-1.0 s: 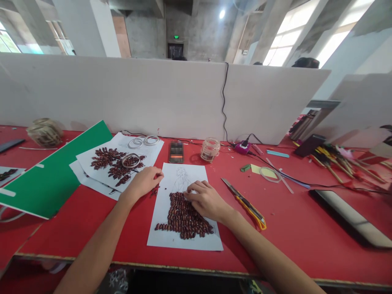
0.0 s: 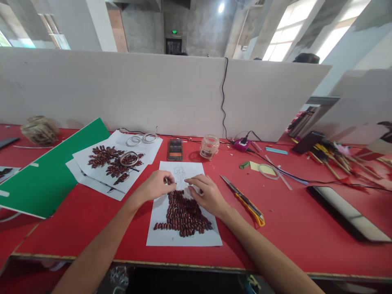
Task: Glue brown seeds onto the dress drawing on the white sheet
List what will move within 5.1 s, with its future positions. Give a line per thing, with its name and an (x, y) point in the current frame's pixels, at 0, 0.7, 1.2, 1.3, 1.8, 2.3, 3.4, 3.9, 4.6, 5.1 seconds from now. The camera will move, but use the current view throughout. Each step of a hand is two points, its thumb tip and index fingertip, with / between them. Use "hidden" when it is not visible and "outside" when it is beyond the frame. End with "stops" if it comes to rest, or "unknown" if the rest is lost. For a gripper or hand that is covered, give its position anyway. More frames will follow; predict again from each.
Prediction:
left hand: (174, 186)/(173, 188) (171, 170)/(173, 171) (170, 169)/(172, 171) (169, 168)/(171, 170) (155, 160)/(157, 161) (142, 188)/(144, 190) (161, 180)/(162, 179) (185, 185)/(182, 180) (171, 174)/(174, 173) (174, 193)/(185, 194)
right hand: (191, 186)/(184, 183) (185, 196)/(183, 193) (195, 194)/(185, 194) (197, 198)/(184, 198) (194, 201)/(184, 201) (198, 186)/(187, 185) (198, 183)/(187, 181) (187, 189)/(182, 186) (186, 194)/(184, 192) (194, 195)/(184, 197)

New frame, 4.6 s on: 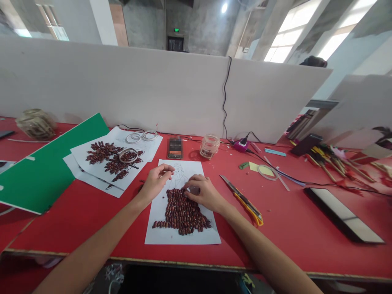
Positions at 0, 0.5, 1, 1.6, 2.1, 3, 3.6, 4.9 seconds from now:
left hand: (172, 172)/(174, 171) (174, 191)/(184, 192) (169, 181)/(177, 178) (197, 184)/(193, 167) (150, 173)/(152, 180) (183, 176)/(181, 170) (185, 180)/(185, 175) (174, 169)/(176, 170)
right hand: (185, 192)/(183, 190) (193, 193)/(183, 195) (195, 192)/(180, 191) (201, 178)/(192, 167) (198, 178)/(190, 169) (191, 183)/(186, 175) (190, 183)/(187, 181) (189, 200)/(186, 198)

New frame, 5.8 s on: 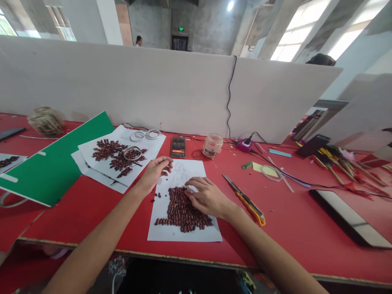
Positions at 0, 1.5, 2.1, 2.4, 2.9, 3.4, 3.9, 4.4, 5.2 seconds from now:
white sheet with seed dress drawing: (184, 199) (184, 199) (184, 199) (184, 199) (183, 198) (183, 198) (184, 198) (184, 198) (177, 193)
thin tape roll: (133, 153) (133, 153) (133, 153) (133, 153) (133, 153) (133, 153) (133, 153) (133, 153) (143, 152)
left hand: (170, 161)/(172, 163) (155, 176)/(161, 169) (149, 174)/(157, 176) (148, 173)/(155, 177) (155, 172)/(165, 168) (163, 173)/(168, 173) (160, 169)/(161, 170) (139, 159)/(141, 156) (145, 157)/(145, 156)
right hand: (191, 195)/(185, 197) (177, 213)/(169, 189) (216, 165)/(208, 164) (211, 169)/(205, 167) (208, 171)/(202, 168) (207, 172)/(201, 169) (205, 174)/(198, 171) (196, 185)/(189, 176) (184, 171)/(181, 162)

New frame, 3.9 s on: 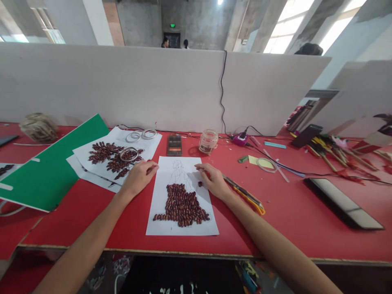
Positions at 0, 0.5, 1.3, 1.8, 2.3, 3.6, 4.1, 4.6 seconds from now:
white sheet with seed dress drawing: (181, 194) (181, 194) (176, 190) (176, 193) (177, 188) stops
thin tape roll: (129, 154) (129, 154) (138, 152) hidden hidden (181, 163) (179, 167) (178, 168)
left hand: (157, 168)/(158, 168) (135, 159)/(137, 156) (141, 157)/(142, 156) (155, 163)/(160, 163) (169, 169)/(169, 163) (187, 170)/(188, 171) (184, 170)/(187, 173) (183, 171)/(185, 176)
right hand: (201, 170)/(195, 168) (193, 182)/(186, 173) (181, 169)/(178, 159) (178, 170)/(175, 160) (179, 166)/(179, 157) (188, 168)/(181, 157) (187, 168)/(185, 169) (184, 172)/(184, 164)

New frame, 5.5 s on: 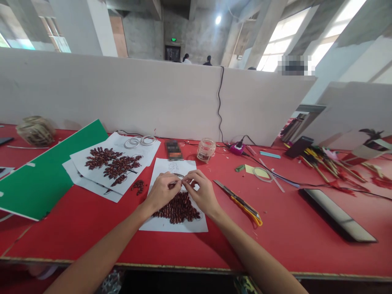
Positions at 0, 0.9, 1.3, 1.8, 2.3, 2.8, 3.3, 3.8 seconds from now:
thin tape roll: (176, 178) (132, 163) stops
left hand: (181, 181)/(181, 188) (173, 170)/(176, 169) (196, 182)/(197, 186) (203, 211)/(202, 212) (199, 210)/(200, 215) (199, 209)/(200, 216) (199, 211)/(201, 215) (199, 209)/(199, 212)
right hand: (185, 181)/(183, 183) (203, 193)/(197, 183) (207, 201)/(198, 186) (212, 209)/(202, 193) (209, 210)/(196, 198) (208, 210)/(196, 198) (209, 211)/(196, 199) (205, 220)/(198, 199)

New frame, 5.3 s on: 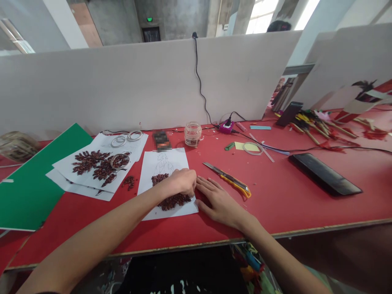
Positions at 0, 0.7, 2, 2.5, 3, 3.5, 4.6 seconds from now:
yellow utility knife: (230, 179) (230, 179) (230, 179) (227, 179) (220, 199) (219, 206) (218, 208)
left hand: (189, 196)/(192, 195) (191, 200)/(191, 191) (186, 208)/(192, 196) (185, 209)/(190, 198) (181, 210)/(188, 199) (181, 215)/(190, 205) (182, 213)/(189, 201)
right hand: (199, 200)/(190, 189) (202, 206)/(190, 200) (206, 206)/(190, 198) (223, 179)/(221, 172) (223, 202)/(215, 195) (222, 207)/(215, 202) (225, 209)/(216, 202)

